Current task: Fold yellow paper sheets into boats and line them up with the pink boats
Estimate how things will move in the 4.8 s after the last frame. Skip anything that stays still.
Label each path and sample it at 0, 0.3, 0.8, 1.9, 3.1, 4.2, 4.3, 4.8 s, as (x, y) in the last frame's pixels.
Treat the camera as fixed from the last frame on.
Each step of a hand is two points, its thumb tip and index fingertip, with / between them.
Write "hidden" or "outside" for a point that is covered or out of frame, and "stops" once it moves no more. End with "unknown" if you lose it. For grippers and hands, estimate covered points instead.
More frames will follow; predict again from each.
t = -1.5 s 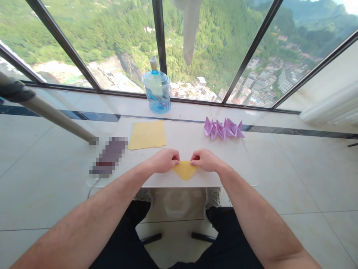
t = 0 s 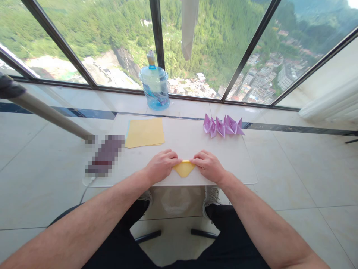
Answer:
left hand: (176, 162)/(183, 163) (174, 161)/(181, 162) (171, 159)/(176, 160) (177, 160)/(179, 161) (169, 159)/(173, 161) (170, 161)/(168, 165) (171, 162)/(169, 166) (176, 167)/(180, 164)
right hand: (195, 162)/(189, 164) (198, 160)/(194, 161) (199, 157)/(198, 161) (195, 161)/(192, 160) (196, 161)/(189, 160) (196, 162)/(188, 162) stops

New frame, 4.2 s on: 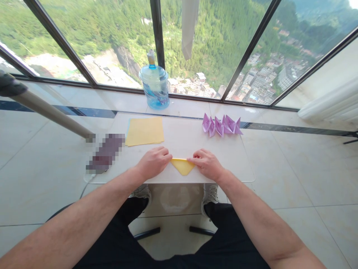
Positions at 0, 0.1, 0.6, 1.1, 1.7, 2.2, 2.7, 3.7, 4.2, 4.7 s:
folded yellow paper: (183, 166) (183, 166) (184, 166) (184, 167) (185, 166) (183, 160) (182, 158) stops
left hand: (169, 159)/(167, 163) (169, 160)/(167, 164) (174, 165)/(179, 162) (174, 166)/(179, 163) (188, 187)/(185, 164) (188, 177)/(181, 157) (188, 169)/(184, 153) stops
right hand: (195, 160)/(187, 160) (194, 160)/(187, 161) (194, 161)/(187, 162) (194, 160)/(187, 162) (194, 161)/(186, 162) (192, 158)/(184, 156) (193, 155)/(186, 153) (193, 156)/(189, 153) (192, 158)/(191, 155) (187, 159)/(189, 151)

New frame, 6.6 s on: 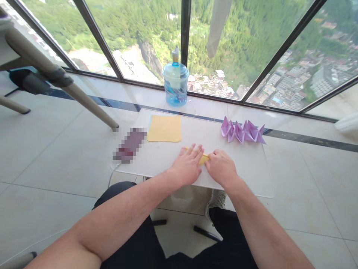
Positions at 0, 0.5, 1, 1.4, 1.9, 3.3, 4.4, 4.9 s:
folded yellow paper: (203, 158) (200, 156) (198, 157) (199, 156) (207, 142) (198, 150) (199, 153) (196, 156)
left hand: (201, 168)/(202, 150) (201, 170)/(201, 151) (204, 169)/(192, 144) (200, 163)/(191, 141) (203, 146)/(198, 140) (202, 150)/(198, 140) (195, 147)/(199, 142) (194, 147)/(197, 143)
right hand: (206, 161)/(209, 160) (205, 158)/(203, 156) (206, 161)/(210, 156) (205, 157)/(207, 154) (209, 149)/(211, 151) (201, 151)/(197, 148) (206, 151)/(200, 138) (205, 152)/(203, 145)

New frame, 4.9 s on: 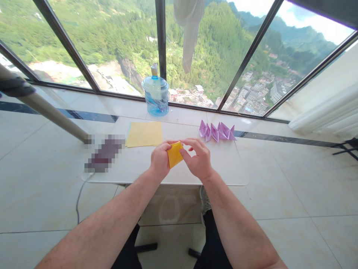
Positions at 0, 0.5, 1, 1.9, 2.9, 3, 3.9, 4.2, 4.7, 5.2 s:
folded yellow paper: (175, 154) (174, 155) (175, 156) (181, 157) (180, 149) (184, 151) (185, 155) stops
left hand: (173, 147)/(176, 143) (176, 143)/(178, 145) (177, 144)/(178, 146) (182, 148)/(181, 147) (176, 137)/(178, 138) (183, 143)/(179, 139) (185, 147)/(181, 147) stops
right hand: (183, 149)/(180, 143) (182, 153)/(176, 150) (180, 154)/(174, 154) (185, 153)/(182, 153) (183, 147)/(184, 149) (184, 145)/(186, 148) (187, 146)/(187, 147) (186, 146)/(187, 148) (188, 146)/(189, 150) (185, 147)/(186, 148)

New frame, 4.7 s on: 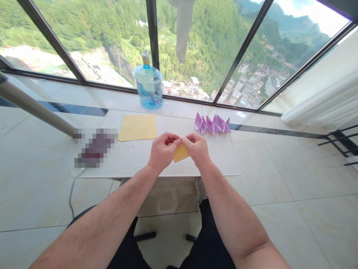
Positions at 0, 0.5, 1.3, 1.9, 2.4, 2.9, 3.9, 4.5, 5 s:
folded yellow paper: (181, 152) (179, 150) (179, 150) (178, 151) (173, 143) (173, 144) (173, 144) (177, 143) (183, 145)
left hand: (181, 140)/(179, 140) (180, 139)/(178, 142) (179, 139)/(178, 143) (178, 140)/(175, 143) (171, 135)/(168, 137) (171, 136)/(168, 137) (170, 134)/(167, 137) (172, 135)/(169, 137) (180, 144)/(175, 145)

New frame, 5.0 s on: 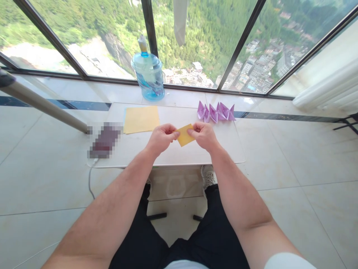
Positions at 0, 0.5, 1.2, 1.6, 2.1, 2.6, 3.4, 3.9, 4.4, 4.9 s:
folded yellow paper: (185, 134) (183, 123) (175, 122) (175, 123) (173, 119) (177, 123) (184, 127) (180, 136) stops
left hand: (182, 134)/(177, 135) (180, 129)/(174, 130) (173, 128)/(173, 128) (172, 129)/(172, 129) (172, 127)/(170, 128) (176, 128)/(172, 131) (183, 131)/(178, 135) (184, 137)/(183, 135) (185, 136)/(182, 135) (181, 133)/(180, 134)
right hand: (187, 130)/(190, 134) (181, 127)/(185, 127) (179, 133)/(178, 118) (184, 132)/(183, 117) (183, 126)/(185, 127) (183, 127)/(184, 129) (183, 126)/(185, 129) (182, 137)/(184, 141) (179, 139)/(181, 138) (182, 135)/(181, 131)

